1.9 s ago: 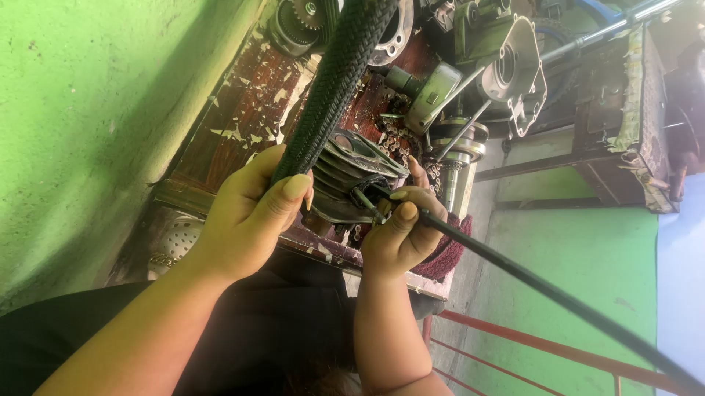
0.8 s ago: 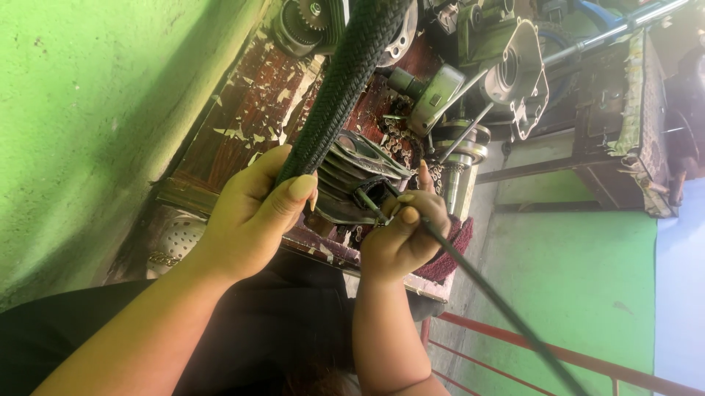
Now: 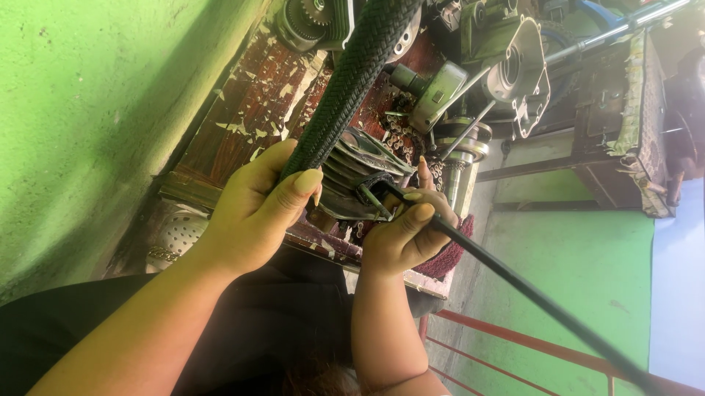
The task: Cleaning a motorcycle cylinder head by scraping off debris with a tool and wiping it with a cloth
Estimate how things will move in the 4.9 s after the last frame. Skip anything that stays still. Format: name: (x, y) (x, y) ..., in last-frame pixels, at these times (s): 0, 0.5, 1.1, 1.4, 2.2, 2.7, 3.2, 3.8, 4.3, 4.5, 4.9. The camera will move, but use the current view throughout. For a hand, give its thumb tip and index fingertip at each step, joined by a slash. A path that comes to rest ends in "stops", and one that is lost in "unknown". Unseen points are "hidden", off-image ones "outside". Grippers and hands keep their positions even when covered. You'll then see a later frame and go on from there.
long thin black metal scraper: (523, 287) (524, 287) (528, 288) (546, 271) (545, 254) (487, 291) (524, 266) (538, 260) (531, 249) (519, 281) (540, 240)
right hand: (430, 207)/(417, 200) (431, 204)/(419, 199) (427, 202)/(419, 193) (419, 203)/(410, 193) (420, 212)/(403, 196) (410, 217)/(401, 196) (416, 217)/(402, 199) (415, 218)/(401, 202) (413, 220)/(396, 203) (409, 222)/(397, 202) (412, 216)/(398, 200)

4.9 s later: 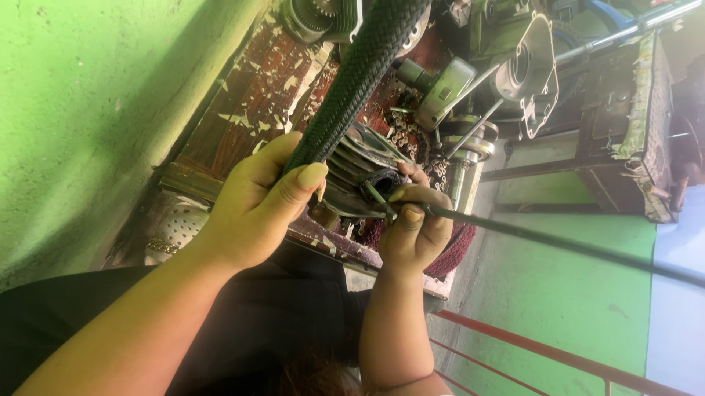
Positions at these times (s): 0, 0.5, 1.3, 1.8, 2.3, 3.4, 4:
long thin black metal scraper: (548, 240) (543, 239) (534, 247) (537, 225) (538, 231) (522, 273) (512, 268)
right hand: (418, 213)/(403, 196) (417, 213)/(406, 198) (418, 211)/(409, 192) (408, 217)/(396, 202) (408, 220)/(397, 205) (395, 224)/(394, 213) (410, 227)/(399, 211)

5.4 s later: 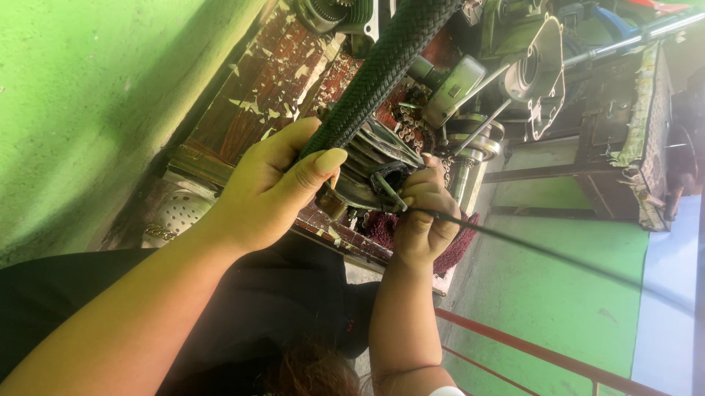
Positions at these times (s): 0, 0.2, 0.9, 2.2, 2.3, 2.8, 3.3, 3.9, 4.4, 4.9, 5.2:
long thin black metal scraper: (542, 251) (548, 252) (551, 252) (565, 207) (563, 213) (560, 208) (554, 220) (548, 258) (531, 277) (543, 273) (540, 276)
right hand: (423, 217)/(407, 207) (423, 220)/(408, 209) (438, 218)/(418, 208) (444, 189)/(429, 180) (436, 195)/(428, 181) (432, 188)/(424, 183) (440, 189)/(437, 182) (427, 203)/(424, 190) stops

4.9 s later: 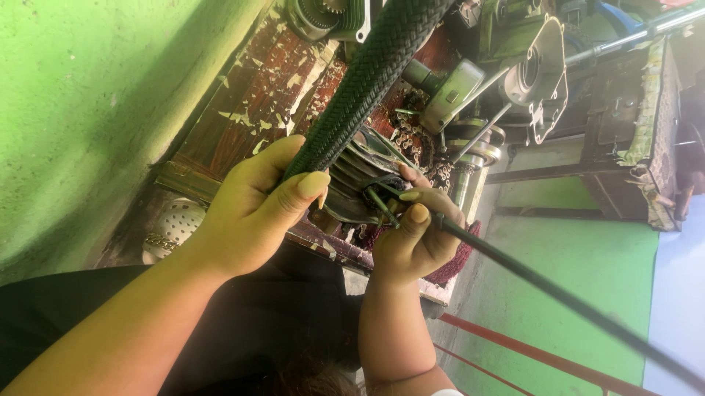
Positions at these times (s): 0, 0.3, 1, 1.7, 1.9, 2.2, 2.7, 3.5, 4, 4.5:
long thin black metal scraper: (544, 285) (541, 288) (544, 283) (543, 283) (539, 282) (544, 254) (532, 283) (533, 265) (533, 267) (541, 271)

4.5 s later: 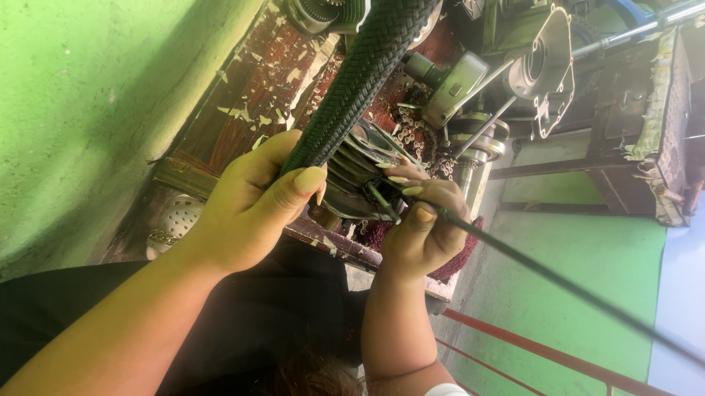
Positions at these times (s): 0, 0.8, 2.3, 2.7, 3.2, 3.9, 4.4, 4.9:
long thin black metal scraper: (545, 273) (546, 251) (545, 242) (535, 243) (498, 249) (499, 213) (495, 208) (504, 219)
thick black braided hose: (358, 82) (356, 83) (356, 86) (351, 96) (331, 107) stops
left hand: (315, 178)/(317, 194) (316, 175)/(315, 195) (317, 175)/(316, 194) (317, 177)/(313, 196) (301, 183)/(303, 198) stops

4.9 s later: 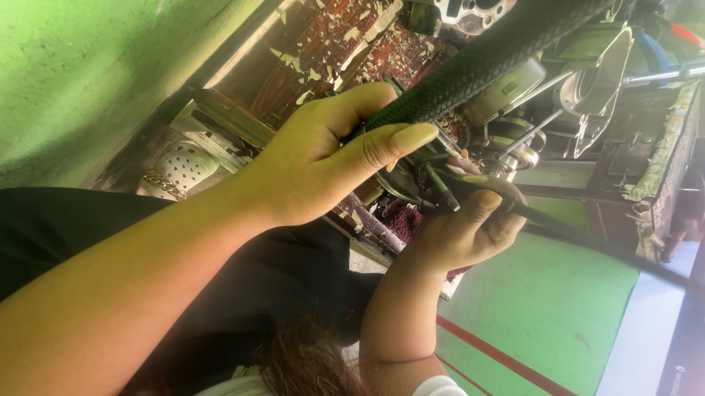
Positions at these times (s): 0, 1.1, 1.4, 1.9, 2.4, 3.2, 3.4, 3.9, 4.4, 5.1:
long thin black metal scraper: (577, 238) (582, 242) (579, 227) (580, 215) (579, 245) (580, 244) (581, 246) (570, 271) (581, 239) (582, 245)
right hand: (493, 200)/(492, 189) (490, 205)/(499, 190) (483, 199)/(481, 185) (477, 196)/(474, 185) (489, 211)/(487, 196) (483, 213)/(489, 196) (485, 212)/(486, 195) (482, 219)/(471, 197) (471, 211)/(465, 196) (478, 220)/(467, 199)

